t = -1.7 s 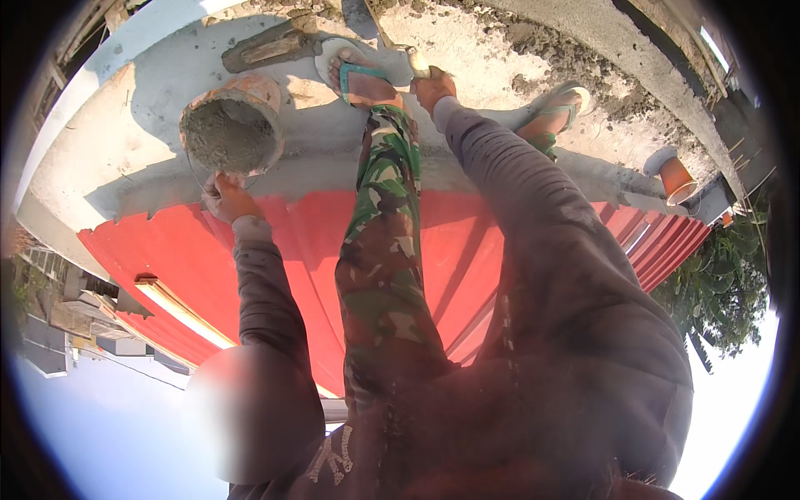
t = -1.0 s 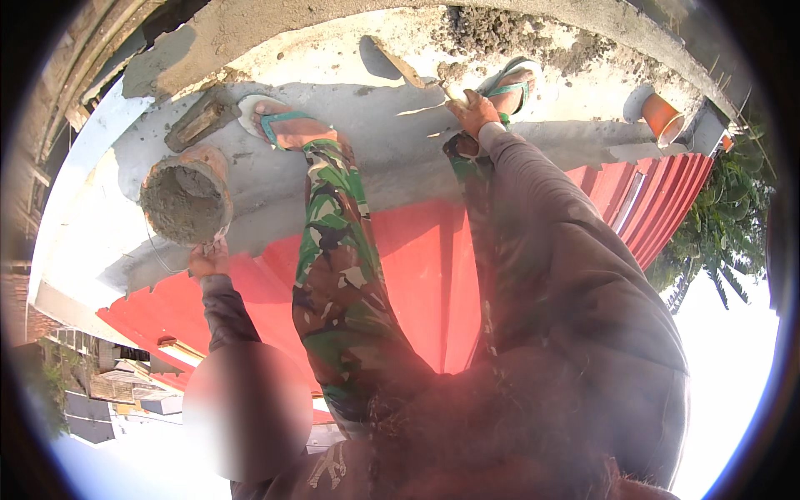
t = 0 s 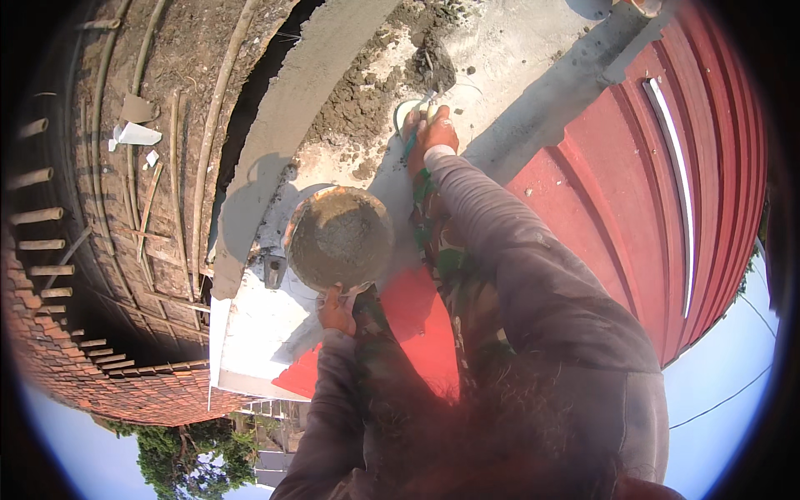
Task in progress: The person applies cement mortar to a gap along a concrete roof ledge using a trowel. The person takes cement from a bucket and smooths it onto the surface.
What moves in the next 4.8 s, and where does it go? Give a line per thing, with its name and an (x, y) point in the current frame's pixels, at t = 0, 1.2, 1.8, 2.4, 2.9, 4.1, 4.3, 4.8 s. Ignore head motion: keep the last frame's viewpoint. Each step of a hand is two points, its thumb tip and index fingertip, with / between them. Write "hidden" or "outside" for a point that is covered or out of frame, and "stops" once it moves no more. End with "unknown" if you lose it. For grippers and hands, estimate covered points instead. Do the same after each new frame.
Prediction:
bucket of cement mortar: (339, 240) (332, 237) (323, 225) (322, 227) (304, 271) (322, 239) (324, 245) (300, 281)
wooden-handled trowel: (432, 80) (422, 119) (350, 110) (361, 203) (329, 138) (368, 103) (368, 132) (323, 137)
left hand: (338, 286)/(332, 282) (329, 283)/(323, 273) (316, 268)/(312, 268) (316, 265)/(309, 264) (306, 323)/(302, 317) (319, 287)/(315, 282) (316, 290)/(312, 285) (297, 329)/(287, 324)
right hand: (423, 124)/(438, 119) (406, 159)/(418, 153) (336, 137)/(339, 138) (370, 247)/(382, 234) (318, 165)/(328, 165) (359, 146)/(372, 139) (365, 173)/(377, 166) (308, 167)/(310, 169)

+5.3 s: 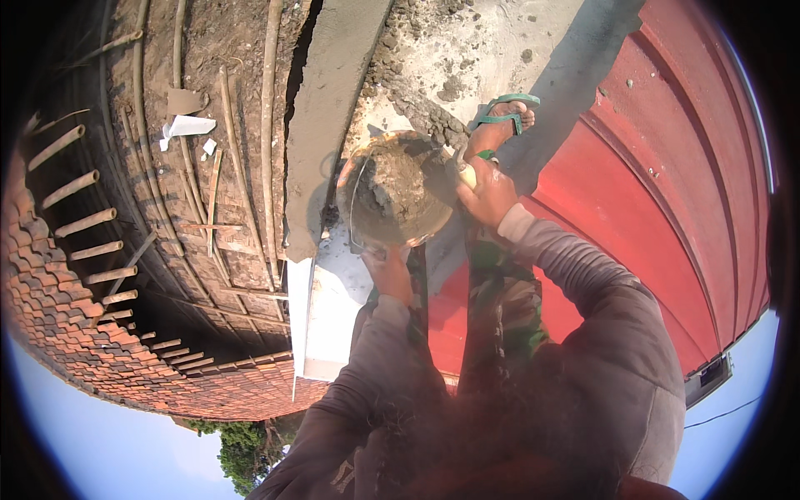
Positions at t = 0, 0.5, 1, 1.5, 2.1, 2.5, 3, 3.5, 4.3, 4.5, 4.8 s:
bucket of cement mortar: (398, 190) (398, 195) (399, 214) (380, 254) (378, 257) (378, 256) (373, 255) (375, 255) (377, 244) (381, 231) (386, 225)
wooden-handled trowel: (444, 132) (474, 24) (467, 90) (422, 109) (418, 112) (409, 115) (417, 118) (416, 119) (405, 92) (429, 139) (448, 143)
left hand: (396, 246)/(381, 243) (393, 252)/(380, 248) (394, 267)/(382, 263) (376, 317)/(363, 308) (377, 321)/(366, 311) (379, 318)/(368, 308) (372, 318)/(363, 305) (373, 318)/(365, 306) (379, 304)/(370, 296) (390, 295)/(380, 286) (397, 287)/(389, 283)
right hand: (461, 186)/(471, 168) (466, 50)/(479, 48) (446, 131)/(459, 123) (399, 130)/(400, 136) (398, 137)/(401, 142) (396, 145)/(399, 146) (401, 149)/(407, 150) (399, 151)/(403, 152) (400, 132)/(406, 133) (443, 193)/(453, 179) (464, 194)/(473, 179)

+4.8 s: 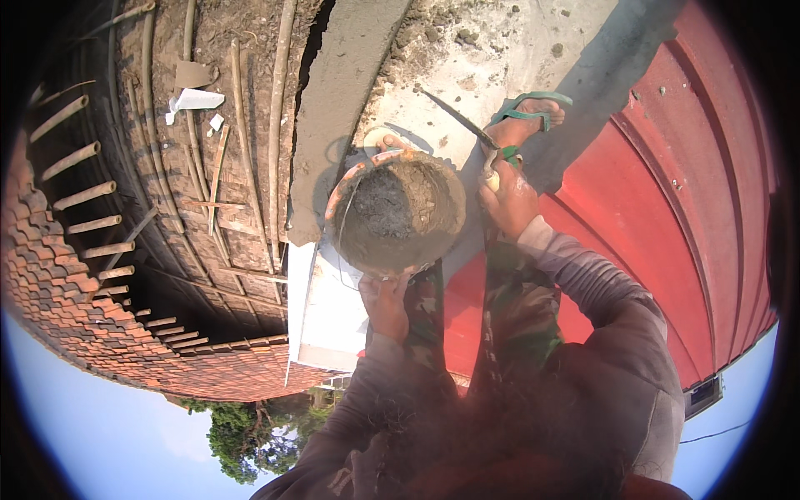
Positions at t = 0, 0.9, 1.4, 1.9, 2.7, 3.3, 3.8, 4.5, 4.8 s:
bucket of cement mortar: (398, 212) (390, 224) (393, 219) (392, 217) (392, 214) (429, 174) (444, 175) (387, 253) (375, 261)
wooden-handled trowel: (472, 131) (433, 129) (446, 68) (491, 82) (419, 75) (474, 130) (488, 19) (429, 97) (402, 96)
left hand: (404, 280)/(396, 275) (388, 286)/(385, 278) (396, 287)/(392, 279) (401, 284)/(395, 279) (399, 281)/(391, 276) (423, 249)/(411, 238) (438, 246)/(422, 239) (390, 312)/(375, 301) (388, 324)/(382, 312)
right hand: (485, 188)/(496, 172) (457, 148)/(458, 136) (472, 79)/(471, 81) (473, 106)/(489, 104) (416, 96)/(419, 86) (525, 224)/(539, 201) (507, 53)/(520, 46) (418, 120)/(423, 114) (388, 117)/(389, 115)

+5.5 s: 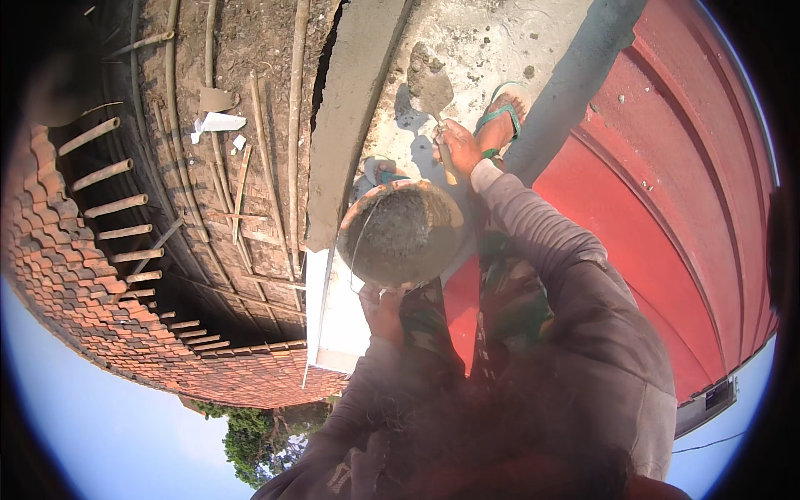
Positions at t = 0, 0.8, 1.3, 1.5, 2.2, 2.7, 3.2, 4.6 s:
bucket of cement mortar: (401, 234) (541, 9) outside hidden outside hidden hidden outside
wooden-handled trowel: (434, 105) (506, 63) (523, 4) outside outside outside outside hidden
left hand: (399, 288)/(397, 285) (502, 83)/(503, 80) outside outside outside outside unknown
right hand: (444, 133)/(438, 134) (647, 102)/(643, 73) unknown

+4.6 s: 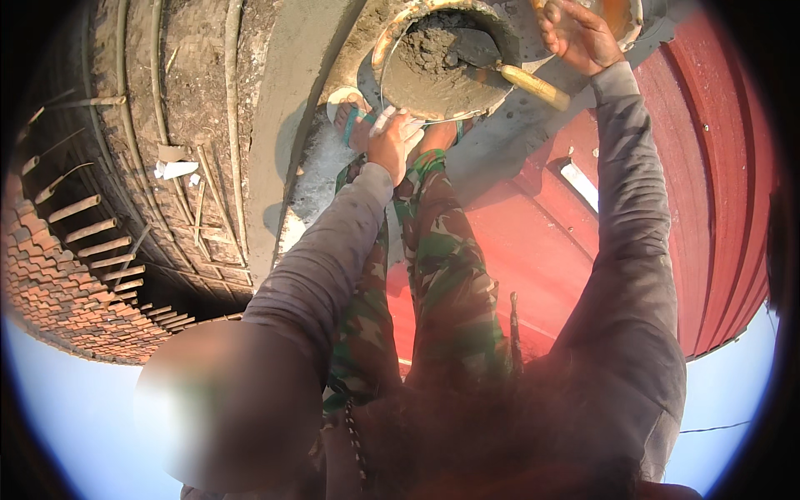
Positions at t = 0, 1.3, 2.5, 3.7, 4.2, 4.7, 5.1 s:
bucket of cement mortar: (444, 59) (459, 146) outside outside (254, 480) (277, 464) (289, 449)
wooden-handled trowel: (498, 64) (620, 174) outside outside (229, 487) (265, 455) (292, 456)
left hand: (404, 113)/(406, 106) (388, 211)/(404, 194) outside (308, 481)/(304, 481) (327, 467)/(317, 463) (315, 463)/(291, 444) (323, 452)/(307, 438)
right hand: (563, 1)/(541, 13) (631, 251)/(639, 235) unknown

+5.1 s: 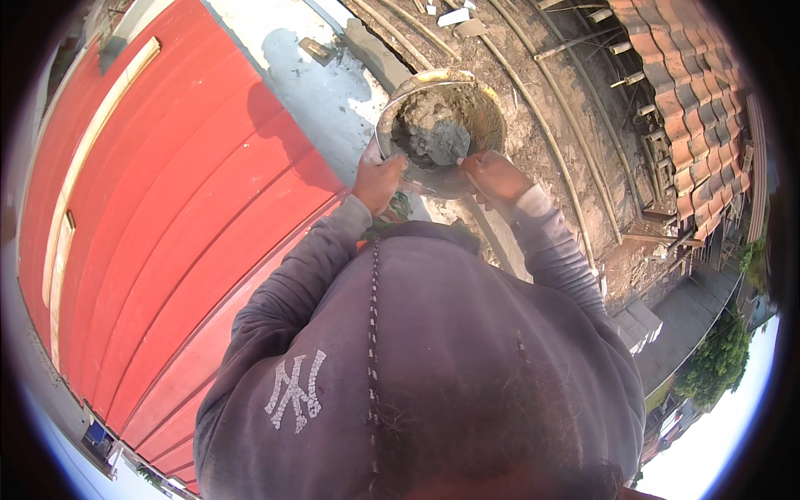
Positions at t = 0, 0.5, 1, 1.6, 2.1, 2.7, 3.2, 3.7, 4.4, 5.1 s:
bucket of cement mortar: (441, 132) (380, 71) (348, 16) outside outside outside outside outside outside outside
wooden-handled trowel: (452, 150) (425, 68) (374, 14) outside outside outside outside outside outside (321, 8)
left hand: (405, 161)/(403, 131) (351, 103)/(343, 72) (319, 41)/(318, 22) outside outside outside outside outside outside outside
right hand: (462, 160)/(468, 179) (436, 90)/(453, 89) (386, 22)/(396, 23) outside outside outside outside outside (274, 5)/(272, 15) (298, 16)/(296, 26)

